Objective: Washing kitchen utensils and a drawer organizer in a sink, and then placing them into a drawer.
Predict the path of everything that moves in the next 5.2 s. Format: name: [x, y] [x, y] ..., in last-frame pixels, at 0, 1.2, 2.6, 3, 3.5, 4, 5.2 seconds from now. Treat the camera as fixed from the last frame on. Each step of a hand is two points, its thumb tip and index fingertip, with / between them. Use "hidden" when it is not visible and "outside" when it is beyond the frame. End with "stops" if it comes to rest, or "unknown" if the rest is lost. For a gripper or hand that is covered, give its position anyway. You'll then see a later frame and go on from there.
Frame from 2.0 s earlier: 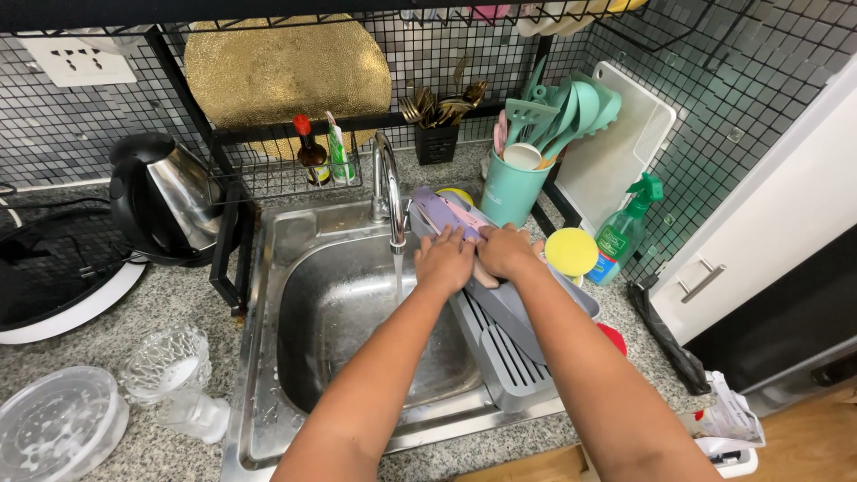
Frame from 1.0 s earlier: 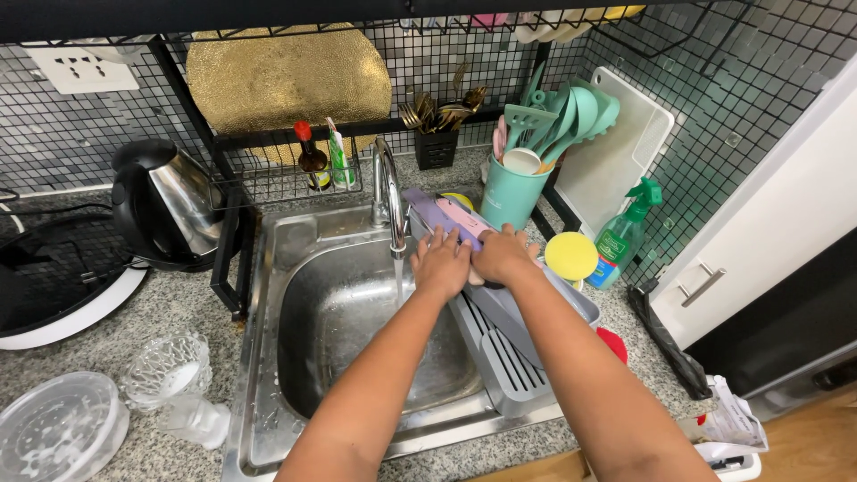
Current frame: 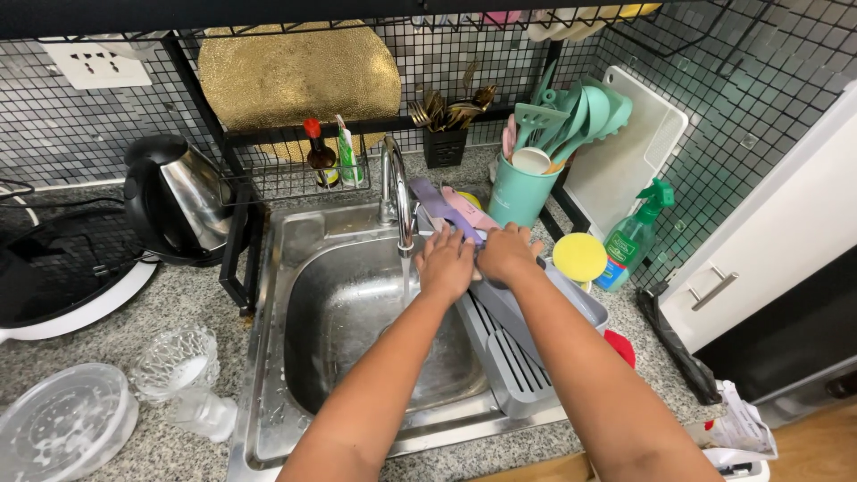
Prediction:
cut-glass bowl: [175, 363] [175, 363] [175, 363] [175, 363] [168, 357] [194, 342] [346, 294]
small clear plastic cup: [205, 414] [205, 414] [205, 414] [205, 414] [189, 402] [234, 360] [396, 296]
left hand: [470, 243]/[459, 230] [468, 239]/[457, 218] [246, 322]/[221, 278] [109, 374]/[80, 326] [169, 412]/[184, 376] [195, 367]/[207, 365] [364, 316]/[364, 308]
right hand: [484, 256]/[492, 239] [477, 266]/[495, 227] [260, 354]/[267, 285] [126, 411]/[131, 339] [197, 412]/[201, 402] [227, 372]/[239, 368] [394, 284]/[404, 286]

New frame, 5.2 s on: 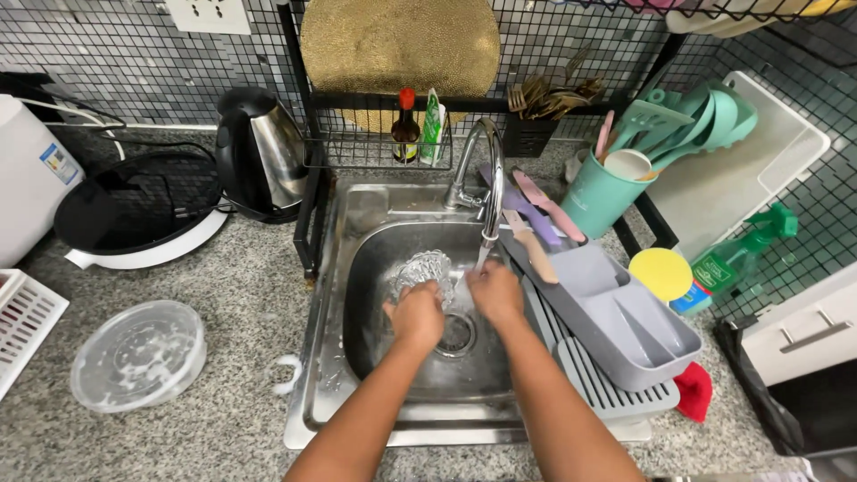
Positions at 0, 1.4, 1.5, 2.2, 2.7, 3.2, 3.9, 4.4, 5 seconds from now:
cut-glass bowl: [422, 276] [432, 279] [431, 278] [436, 276] [448, 274] [478, 288] [487, 290] [480, 295] [477, 288]
small clear plastic cup: [469, 285] [474, 297] [475, 293] [491, 268] [494, 282] [597, 248] [582, 265] [618, 285] [618, 285]
left hand: [437, 300]/[437, 293] [447, 302]/[442, 292] [447, 301]/[441, 292] [451, 297]/[444, 287] [461, 291]/[452, 286] [486, 296]/[480, 289] [487, 292]/[483, 288] [482, 271]/[477, 284] [448, 270]/[470, 276]
right hand: [469, 272]/[477, 276] [488, 277]/[483, 278] [496, 276]/[492, 282] [481, 279]/[485, 277] [520, 265]/[513, 274] [611, 244]/[612, 249] [578, 259]/[593, 243] [487, 270]/[493, 255] [500, 269]/[495, 277]

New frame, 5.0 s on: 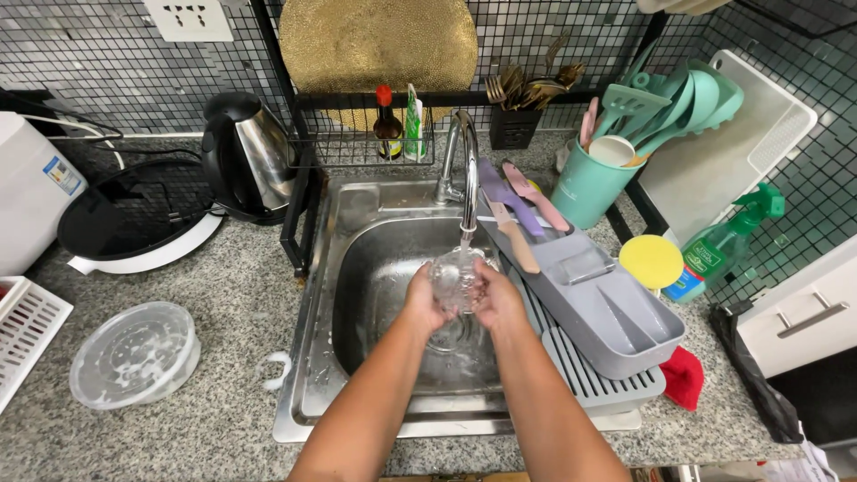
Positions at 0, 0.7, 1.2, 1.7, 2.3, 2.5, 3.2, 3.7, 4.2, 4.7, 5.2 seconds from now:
cut-glass bowl: [458, 280] [452, 271] [456, 275] [459, 271] [458, 283] [451, 288] [452, 281] [445, 288] [462, 281] [561, 255] [588, 255]
left hand: [428, 263]/[451, 269] [422, 262]/[460, 268] [425, 270]/[461, 274] [435, 275]/[464, 274] [433, 282]/[448, 289] [437, 265]/[455, 273] [419, 261]/[446, 263] [424, 275]/[432, 279] [429, 264]/[439, 271] [543, 235]/[534, 220] [592, 286]/[558, 228]
right hand: [479, 260]/[475, 268] [442, 314]/[444, 289] [447, 317]/[444, 306] [442, 312]/[445, 267] [452, 302]/[450, 295] [457, 274]/[453, 280] [469, 264]/[463, 269] [470, 263]/[462, 276] [451, 288]/[481, 262] [587, 223]/[605, 231] [617, 225]/[617, 252]

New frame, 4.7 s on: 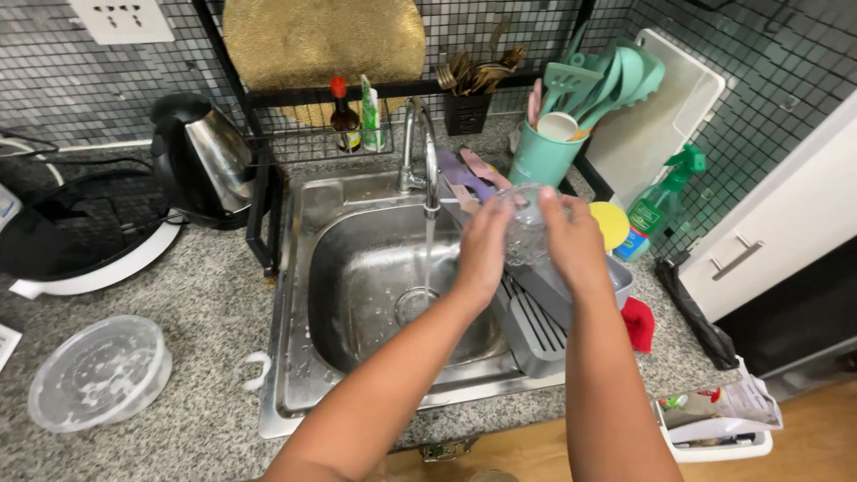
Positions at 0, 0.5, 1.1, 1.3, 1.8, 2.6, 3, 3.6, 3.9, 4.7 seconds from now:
cut-glass bowl: [524, 225] [547, 226] [544, 221] [542, 219] [541, 218] [549, 210] stops
left hand: [505, 209]/[495, 196] [555, 254]/[518, 203] [556, 254]/[515, 220] [560, 256]/[510, 217] [553, 260]/[513, 214] [490, 233]/[482, 190] [438, 255]/[426, 201] [299, 298]/[271, 252] [209, 334]/[170, 286] [123, 374]/[78, 335]
right hand: [545, 193]/[562, 200] [572, 195]/[575, 221] [561, 196]/[570, 218] [555, 194]/[567, 211] [541, 197]/[569, 196] [502, 229]/[527, 188] [444, 261]/[448, 213] [304, 307]/[307, 254] [211, 350]/[202, 293] [125, 384]/[108, 348]

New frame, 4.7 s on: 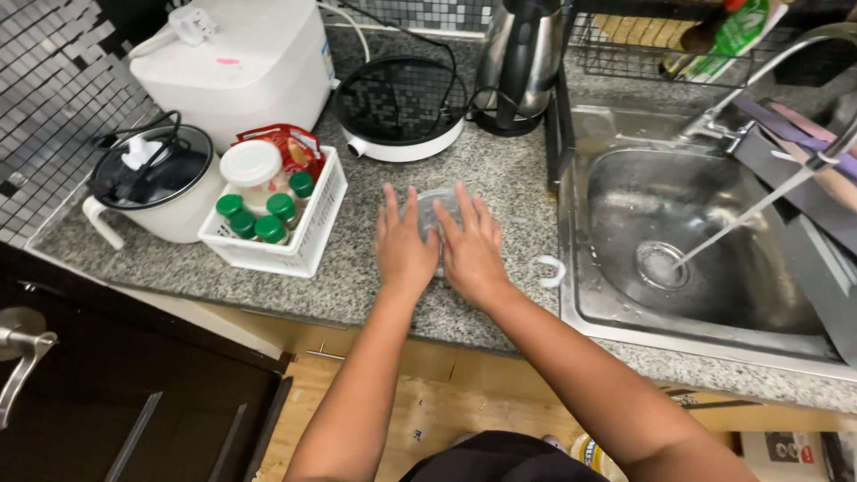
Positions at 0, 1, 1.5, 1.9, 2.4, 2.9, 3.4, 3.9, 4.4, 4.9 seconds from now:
round clear plastic container: [437, 225] [588, 184] [693, 217] [693, 223] [716, 213] [685, 217] [687, 209] [689, 215] [661, 192] [650, 173]
round clear plastic lid: hidden hidden hidden hidden hidden hidden hidden hidden [690, 219] [657, 221]
left hand: [434, 231]/[411, 188] [571, 193]/[536, 165] [718, 210]/[687, 173] [703, 216]/[697, 182] [736, 220]/[732, 171] [739, 227]/[719, 190] [728, 201]/[659, 174] [727, 192]/[664, 179] [659, 165]/[671, 180] [670, 156]/[617, 155]
right hand: [444, 239]/[437, 205] [603, 201]/[642, 172] [716, 235]/[718, 230] [707, 238]/[706, 231] [727, 200]/[704, 197] [718, 219]/[695, 223] [730, 194]/[710, 195] [740, 193]/[720, 196] [720, 224]/[721, 211] [679, 243]/[672, 237]

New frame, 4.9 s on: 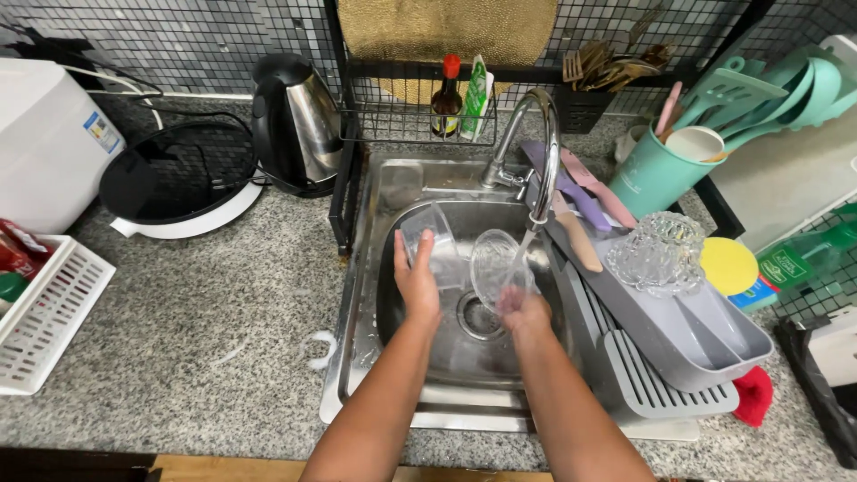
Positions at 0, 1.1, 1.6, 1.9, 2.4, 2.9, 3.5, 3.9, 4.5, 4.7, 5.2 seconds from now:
round clear plastic container: [433, 246] [467, 277] [468, 254] [466, 285] [468, 286] [465, 275] [472, 249] [477, 278] [484, 276] [480, 278] [438, 250]
round clear plastic lid: [499, 272] [495, 285] [495, 285] [496, 287] [509, 283] [510, 259] [505, 276] [519, 270] [522, 258] [520, 258] [479, 304]
left hand: [426, 236]/[400, 231] [430, 258]/[471, 277] [494, 276]/[432, 261] [457, 258]/[432, 257] [430, 271]/[460, 288] [446, 301]/[451, 282] [436, 276]/[441, 224] [449, 270]/[440, 255] [465, 294]/[480, 303] [463, 295]/[483, 307] [444, 280]/[459, 280]
right hand: [522, 292]/[514, 288] [507, 283]/[490, 291] [494, 282]/[486, 289] [504, 283]/[499, 288] [523, 270]/[501, 286] [518, 270]/[507, 275] [506, 289]/[509, 284] [507, 289]/[506, 289] [531, 266]/[513, 280] [526, 269]/[514, 274] [491, 298]/[490, 286]

